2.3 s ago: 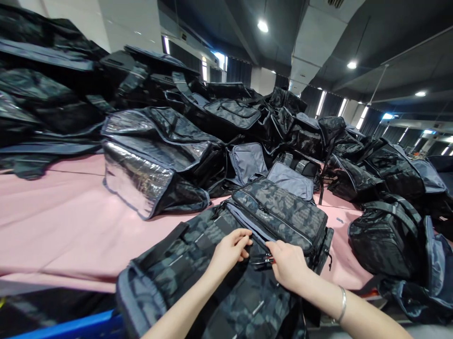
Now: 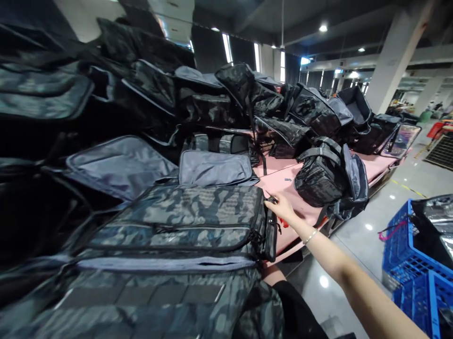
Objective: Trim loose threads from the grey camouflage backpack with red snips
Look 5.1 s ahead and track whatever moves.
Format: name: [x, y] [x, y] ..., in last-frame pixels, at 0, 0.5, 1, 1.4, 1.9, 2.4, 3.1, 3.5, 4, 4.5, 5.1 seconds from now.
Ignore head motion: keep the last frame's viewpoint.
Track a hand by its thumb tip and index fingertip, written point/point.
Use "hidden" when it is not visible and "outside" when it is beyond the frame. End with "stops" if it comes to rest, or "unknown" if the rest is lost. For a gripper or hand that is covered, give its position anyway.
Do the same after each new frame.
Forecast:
grey camouflage backpack: [166, 264] [180, 229] [179, 246] [171, 259] [162, 266] [154, 274] [160, 270] [200, 259] [185, 265] [187, 261] [186, 261]
red thread snips: [280, 217] [307, 253] outside [262, 328] outside outside [253, 307] [288, 252] [239, 290] hidden hidden
right hand: [267, 202]/[270, 196] [307, 234]/[305, 232] [242, 307]/[246, 319] [255, 334]/[252, 312] outside/[226, 338] outside [249, 300]/[236, 293] [280, 256]/[279, 242] [234, 294]/[228, 282] [198, 301]/[184, 300] [198, 300]/[187, 301]

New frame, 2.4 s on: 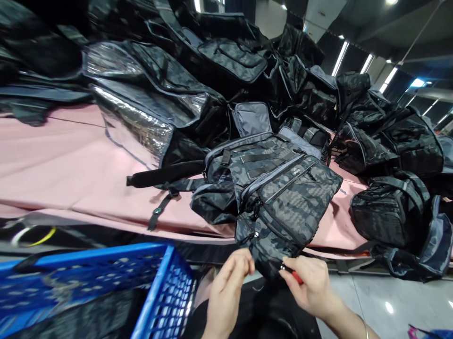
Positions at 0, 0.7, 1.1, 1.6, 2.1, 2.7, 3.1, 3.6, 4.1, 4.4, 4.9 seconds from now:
grey camouflage backpack: [269, 193] [268, 193] [278, 204] [276, 201] [275, 199] [274, 199] [274, 200] [277, 202] [280, 206] stops
red thread snips: [293, 274] [308, 263] [341, 249] [307, 243] hidden hidden hidden [312, 256] [257, 233] [243, 228] [238, 225]
right hand: [285, 275]/[283, 264] [305, 256]/[301, 244] [333, 246]/[334, 235] [303, 243]/[301, 232] [272, 228]/[266, 221] [272, 228]/[266, 223] [268, 227]/[267, 227] [307, 258]/[305, 244] [256, 234]/[254, 225] [244, 230]/[241, 223] [241, 229]/[239, 221]

